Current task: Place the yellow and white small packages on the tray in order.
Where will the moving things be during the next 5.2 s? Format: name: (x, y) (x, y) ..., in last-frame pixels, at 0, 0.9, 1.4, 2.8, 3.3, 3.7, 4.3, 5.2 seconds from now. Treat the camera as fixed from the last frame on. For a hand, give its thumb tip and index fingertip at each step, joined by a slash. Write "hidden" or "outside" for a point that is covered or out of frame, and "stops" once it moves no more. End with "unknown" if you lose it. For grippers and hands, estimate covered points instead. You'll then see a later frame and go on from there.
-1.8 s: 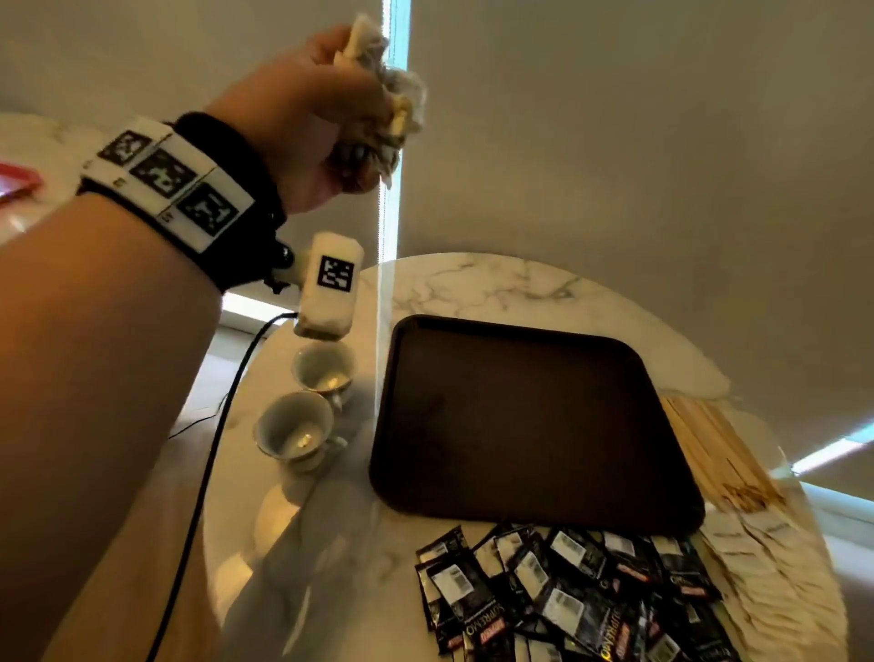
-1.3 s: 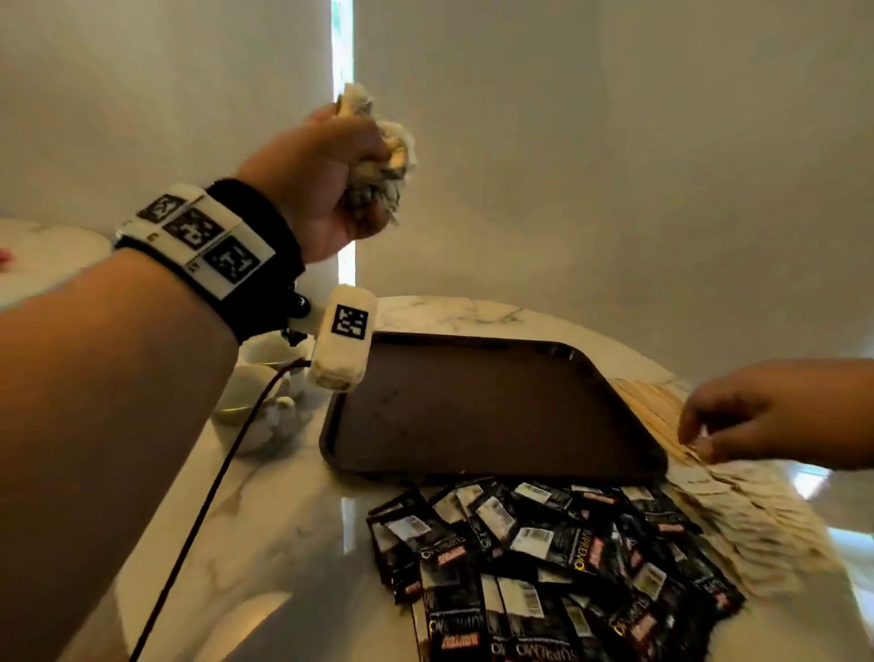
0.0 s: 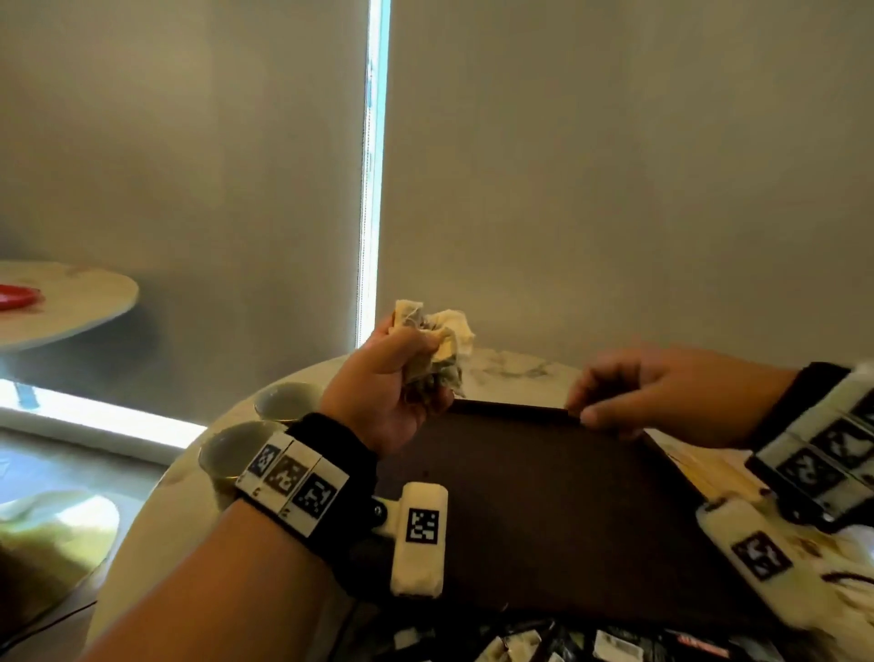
bunch of yellow and white tea bags: (434, 348) (427, 364) (415, 365) (356, 339) (361, 345) (361, 346) (377, 358) (385, 371)
white tea bag with yellow tag: hidden (470, 335) (475, 334) (426, 418) (395, 420) (391, 418) (379, 422) (379, 422)
left hand: (434, 341)/(432, 325) (431, 362)/(435, 335) (425, 360)/(420, 334) (350, 310)/(350, 312) (354, 316)/(357, 318) (357, 317)/(357, 320) (370, 323)/(380, 332) (388, 344)/(392, 350)
right hand: (581, 419)/(566, 412) (485, 340)/(485, 339) (487, 327)/(480, 319) (451, 422)/(430, 417) (425, 426)/(404, 419) (415, 430)/(405, 430) (410, 350)/(409, 331) (427, 344)/(422, 344)

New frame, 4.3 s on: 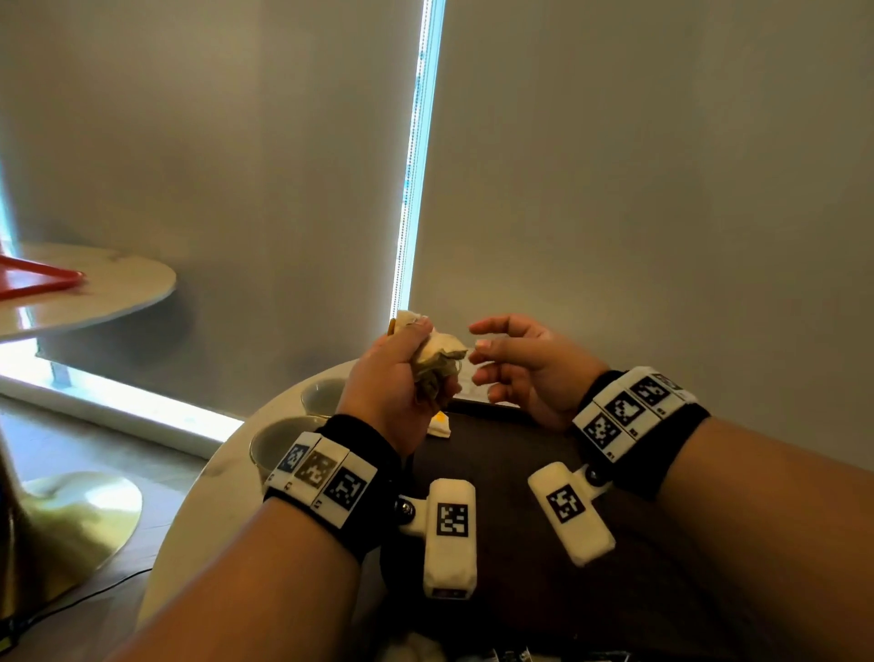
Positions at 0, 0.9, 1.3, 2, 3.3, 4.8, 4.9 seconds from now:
bunch of yellow and white tea bags: (432, 358) (438, 373) (438, 370) (419, 348) (426, 354) (439, 375) (441, 376)
white tea bag: hidden (467, 340) (461, 339) (483, 409) (457, 423) stops
left hand: (428, 321)/(434, 331) (444, 344)/(445, 350) (458, 334)/(454, 346) (418, 310)/(413, 320) (418, 306)/(422, 328) (449, 352)/(441, 344) (452, 341)/(442, 342)
right hand: (472, 351)/(468, 331) (485, 346)/(479, 346) (476, 345)/(466, 349) (503, 417)/(484, 410) (465, 427)/(466, 428) (485, 348)/(482, 325) (485, 348)/(482, 323)

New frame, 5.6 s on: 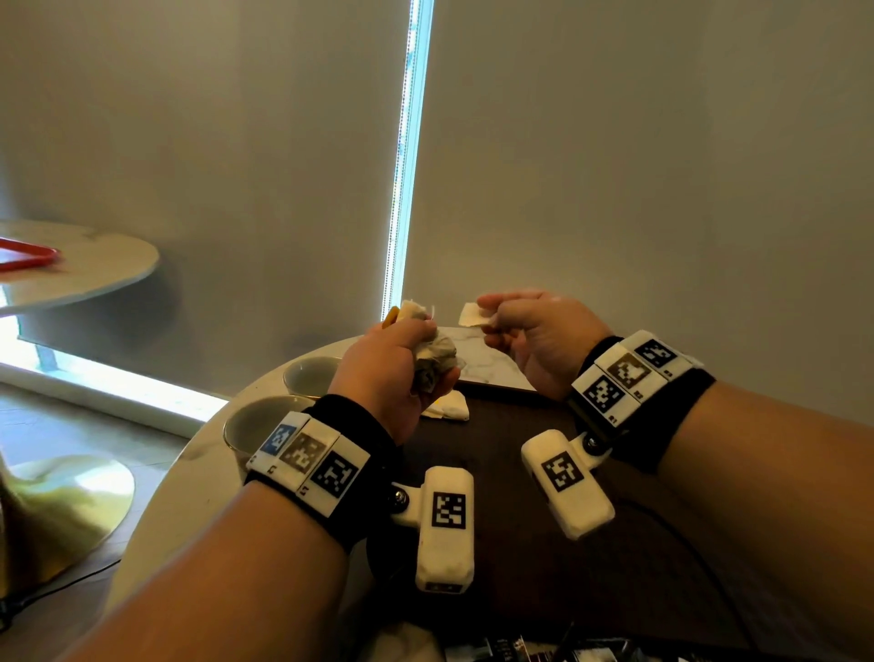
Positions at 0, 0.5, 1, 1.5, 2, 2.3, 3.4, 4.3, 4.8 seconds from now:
bunch of yellow and white tea bags: (429, 352) (416, 345) (404, 332) (403, 335) (404, 334) (407, 336) stops
white tea bag: (475, 315) (484, 327) (518, 316) (489, 354) (459, 392) (456, 400) (452, 406) (456, 398) (452, 399)
left hand: (435, 325)/(429, 323) (415, 308)/(409, 318) (397, 304)/(390, 307) (394, 302)/(390, 309) (396, 304)/(393, 311) (399, 305)/(396, 309) (402, 305)/(401, 316) (392, 304)/(408, 314) (391, 313)/(409, 315)
right hand: (493, 326)/(480, 305) (486, 323)/(492, 321) (526, 311)/(523, 313) (491, 352)/(490, 346) (477, 397)/(467, 388) (474, 413)/(461, 395) (461, 405)/(446, 404) (467, 401)/(463, 401) (459, 411)/(456, 417)

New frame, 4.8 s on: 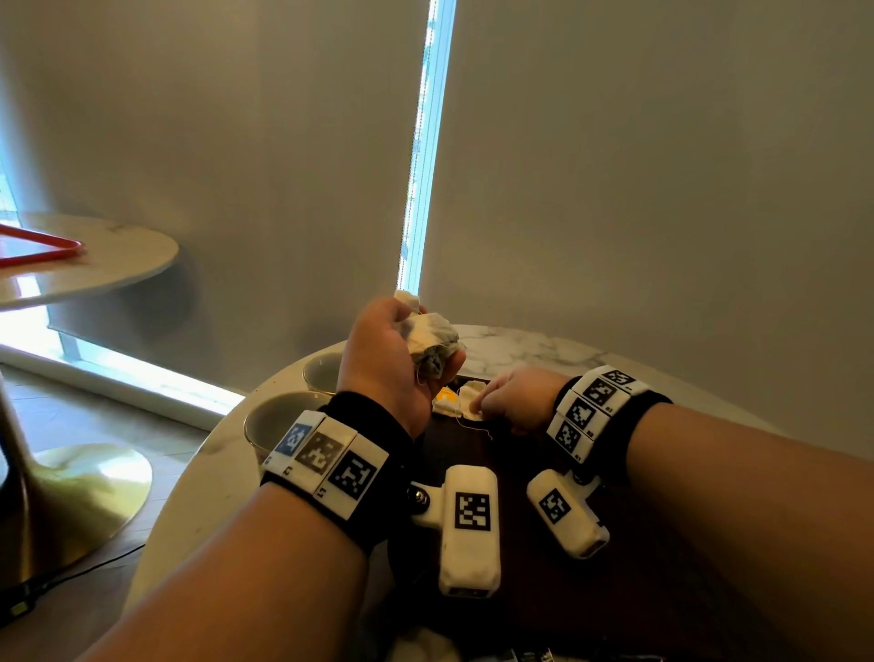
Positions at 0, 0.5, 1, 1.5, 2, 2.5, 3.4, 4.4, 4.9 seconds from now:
bunch of yellow and white tea bags: (429, 338) (442, 339) (436, 341) (445, 348) (432, 336) (428, 327) (431, 330) (441, 333) (448, 346)
white tea bag: hidden hidden (461, 301) (476, 313) (521, 302) (484, 370) (478, 406) stops
left hand: (414, 309)/(432, 312) (433, 320)/(434, 315) (441, 311)/(444, 314) (466, 317)/(450, 320) (436, 304)/(428, 307) (430, 297)/(417, 300) (434, 296)/(424, 303) (441, 313)/(437, 309) (445, 297)/(461, 314)
right hand: (479, 411)/(475, 417) (469, 317)/(464, 297) (475, 308)/(465, 319) (488, 329)/(492, 315) (524, 316)/(519, 296) (501, 389)/(484, 371) (495, 400)/(484, 398) (466, 323)/(466, 315) (462, 326)/(461, 322)

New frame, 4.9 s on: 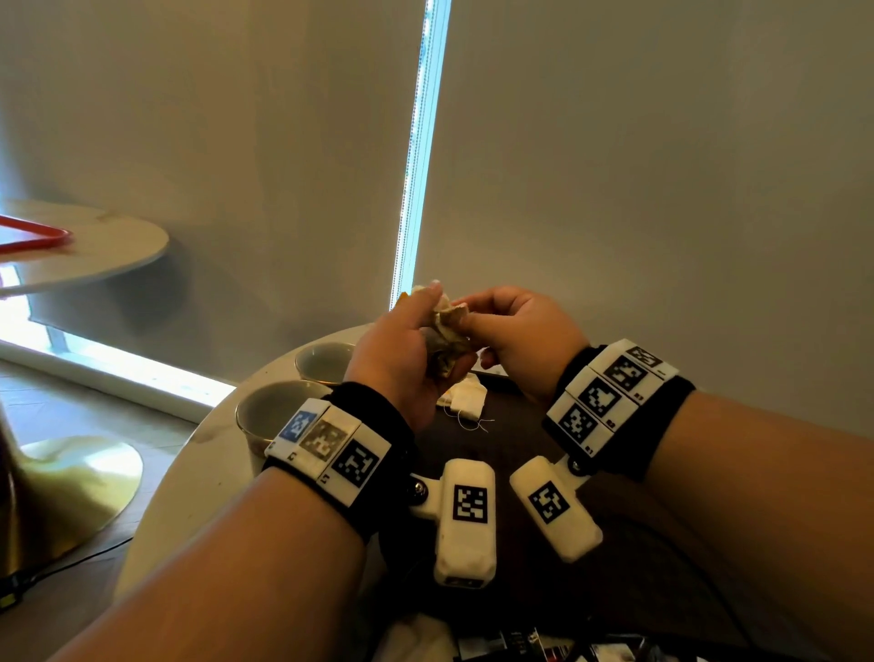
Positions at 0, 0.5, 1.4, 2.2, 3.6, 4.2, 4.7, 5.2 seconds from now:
bunch of yellow and white tea bags: (440, 336) (442, 339) (425, 312) (426, 315) (439, 334) (444, 339) (443, 344) (419, 308)
white tea bag: (452, 319) (464, 296) (468, 387) (469, 405) stops
white tea bag with yellow tag: hidden hidden hidden hidden (460, 328) (491, 303) (471, 318) (483, 350)
left hand: (437, 287)/(453, 304) (454, 302)/(453, 310) (416, 282)/(415, 286) (418, 287)/(419, 290) (441, 306)/(441, 309) (459, 314)/(445, 316) (462, 319)/(450, 320) (412, 279)/(415, 290)
right hand: (453, 316)/(453, 312) (475, 310)/(462, 310) (498, 397)/(477, 386) (494, 386)/(486, 382) (467, 317)/(455, 312) (497, 292)/(493, 292) (473, 316)/(482, 298) (499, 361)/(481, 344)

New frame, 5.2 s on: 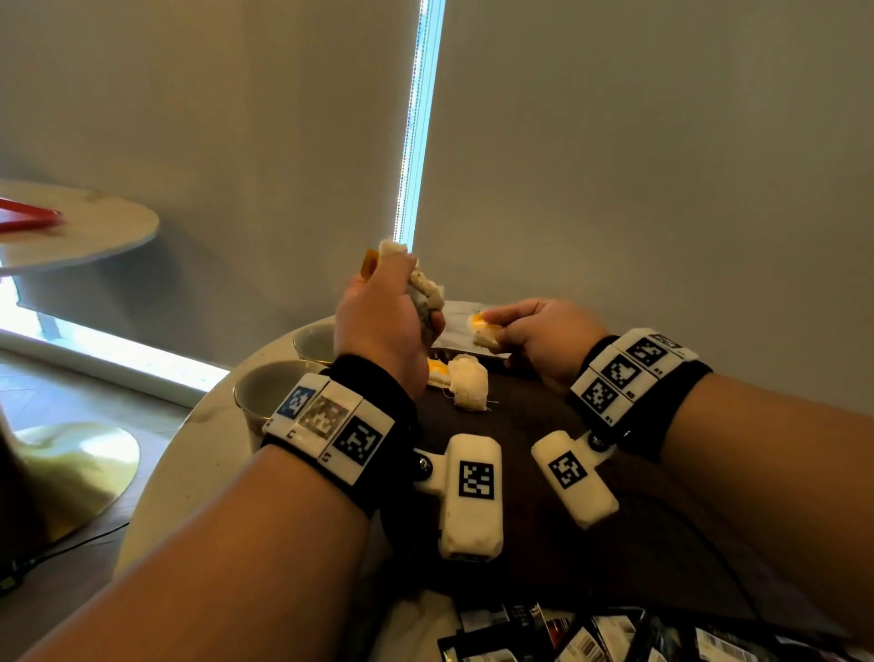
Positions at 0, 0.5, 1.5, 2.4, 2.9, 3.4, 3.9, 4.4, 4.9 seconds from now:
bunch of yellow and white tea bags: (419, 287) (418, 287) (421, 292) (430, 305) (427, 310) (437, 315) (440, 313) (458, 318) (444, 307)
white tea bag with yellow tag: (483, 330) (438, 362) (436, 378) (447, 376) (447, 376) (447, 376) (447, 376) hidden hidden
white tea bag: hidden hidden hidden (450, 305) (473, 315) (478, 317) (493, 346) (494, 357) (477, 345)
left hand: (412, 257)/(414, 268) (408, 253)/(411, 267) (414, 261)/(416, 271) (407, 266)/(441, 278) (437, 286)/(432, 293) (468, 299)/(447, 299) (464, 304)/(440, 295) (507, 340)/(489, 330) (480, 325)/(460, 314)
right hand: (499, 342)/(481, 325) (466, 372)/(440, 363) (446, 365)/(439, 366) (459, 301)/(454, 297) (477, 322)/(472, 310) (489, 322)/(476, 305) (475, 320)/(471, 309) (504, 255)/(463, 322) (482, 318)/(467, 318)

